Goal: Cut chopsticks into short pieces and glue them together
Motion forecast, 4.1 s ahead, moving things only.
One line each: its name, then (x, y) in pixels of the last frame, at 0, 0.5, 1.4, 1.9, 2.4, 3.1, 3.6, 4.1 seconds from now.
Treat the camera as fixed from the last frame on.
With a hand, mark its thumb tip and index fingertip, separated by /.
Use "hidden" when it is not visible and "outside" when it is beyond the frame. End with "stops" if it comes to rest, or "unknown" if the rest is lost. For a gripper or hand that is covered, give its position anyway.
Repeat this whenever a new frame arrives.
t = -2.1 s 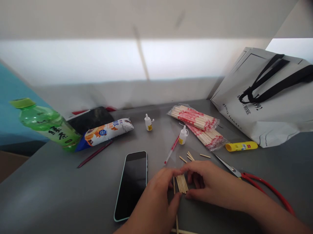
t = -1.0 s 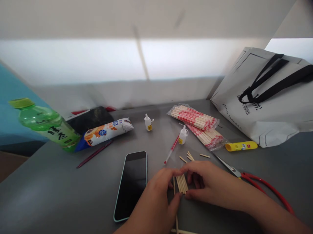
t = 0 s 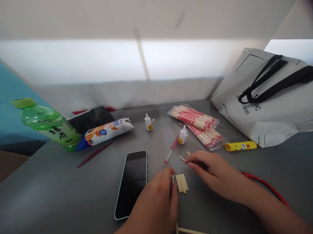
long wooden chopstick: (176, 205) (176, 204) (177, 206) (179, 206) stops
long wooden chopstick: (190, 231) (186, 230) (203, 218) (225, 221) stops
left hand: (174, 186)/(179, 181) (174, 191)/(178, 182) (174, 192)/(178, 186) (174, 194)/(178, 181) (176, 193)/(180, 185) (175, 192)/(179, 182) (177, 193)/(181, 182) (176, 180)/(179, 181)
right hand: (190, 164)/(185, 167) outside outside (203, 190)/(200, 187) (194, 195)/(183, 175) (189, 198)/(179, 176) (188, 197)/(181, 181) (198, 157)/(193, 153)

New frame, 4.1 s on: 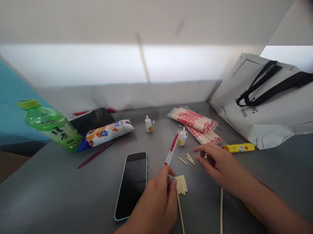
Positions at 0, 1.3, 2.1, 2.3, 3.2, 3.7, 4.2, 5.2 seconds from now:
short chopstick piece: (183, 161) (179, 177) stops
left hand: (175, 181)/(178, 182) (170, 179)/(179, 181) (173, 180)/(180, 183) (173, 179)/(180, 183) (173, 181)/(179, 182) (174, 183)/(178, 175) (174, 184)/(179, 176) (176, 185)/(180, 180)
right hand: (197, 158)/(192, 155) (185, 176)/(185, 179) (190, 175)/(187, 177) (188, 177)/(186, 179) (187, 176)/(185, 180) (189, 171)/(187, 176) (190, 174)/(182, 178) (193, 177)/(180, 180)

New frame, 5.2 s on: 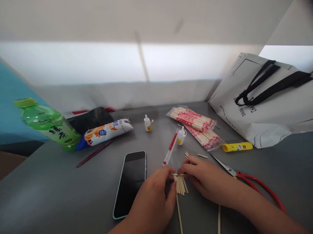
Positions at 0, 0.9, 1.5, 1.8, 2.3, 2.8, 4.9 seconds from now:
short chopstick piece: (178, 174) (178, 175) (178, 176) (179, 177) (179, 177) (180, 177) (186, 162)
left hand: (174, 183)/(178, 179) (172, 183)/(178, 179) (172, 182)/(179, 179) (172, 183)/(179, 179) (172, 183)/(179, 180) (169, 181)/(179, 176) (176, 204)/(174, 209)
right hand: (191, 176)/(179, 178) (192, 177)/(181, 184) (193, 188)/(175, 181) (193, 187)/(174, 180) (193, 188)/(176, 184) (192, 177)/(180, 180) (258, 198)/(249, 192)

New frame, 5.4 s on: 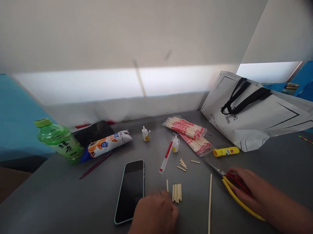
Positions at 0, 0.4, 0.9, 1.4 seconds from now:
red and yellow scissors: (227, 178) (212, 174) (185, 166) (194, 167)
long wooden chopstick: (168, 192) (185, 204) (180, 196) (179, 188)
left hand: (165, 204)/(166, 210) (177, 222)/(177, 226) (178, 210)/(173, 214) (183, 187)/(179, 196)

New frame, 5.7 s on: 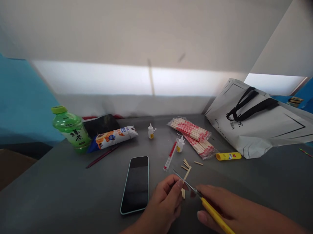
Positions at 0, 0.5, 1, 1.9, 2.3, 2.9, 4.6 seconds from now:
red and yellow scissors: (203, 200) (201, 199) (199, 197) (199, 196) (198, 195) (198, 195) (198, 189)
long wooden chopstick: (184, 180) (183, 180) (181, 179) (180, 180) (179, 179) (180, 179) (178, 182)

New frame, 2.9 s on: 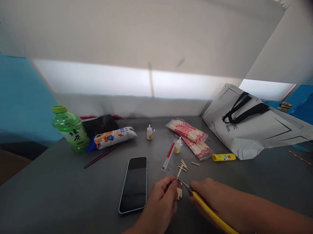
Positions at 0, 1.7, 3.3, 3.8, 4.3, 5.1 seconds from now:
red and yellow scissors: (194, 194) (194, 188) (216, 184) stops
long wooden chopstick: (178, 178) (176, 181) (77, 207) stops
short chopstick piece: hidden hidden (105, 224) (146, 202) (174, 187) (173, 191)
right hand: (195, 203)/(200, 208) (195, 206)/(198, 208) (188, 213)/(179, 183) (183, 202)/(176, 182) (184, 204)/(177, 188) (188, 204)/(180, 192)

